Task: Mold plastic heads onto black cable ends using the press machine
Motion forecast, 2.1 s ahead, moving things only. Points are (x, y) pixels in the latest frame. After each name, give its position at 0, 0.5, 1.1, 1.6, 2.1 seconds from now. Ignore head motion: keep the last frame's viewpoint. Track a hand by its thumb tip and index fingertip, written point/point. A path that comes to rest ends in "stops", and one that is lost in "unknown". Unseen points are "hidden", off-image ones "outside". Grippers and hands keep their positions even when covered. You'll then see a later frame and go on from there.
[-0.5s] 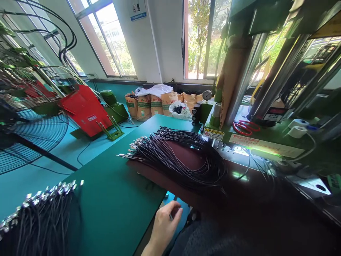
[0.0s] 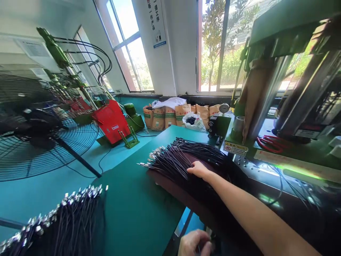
bundle of black cables with metal connectors: (180, 168) (181, 166) (170, 168) (165, 173) (179, 181)
right hand: (188, 169)/(191, 169) (192, 168)/(191, 168) (174, 178)/(177, 168) (175, 177)/(173, 173) (215, 213)/(216, 216)

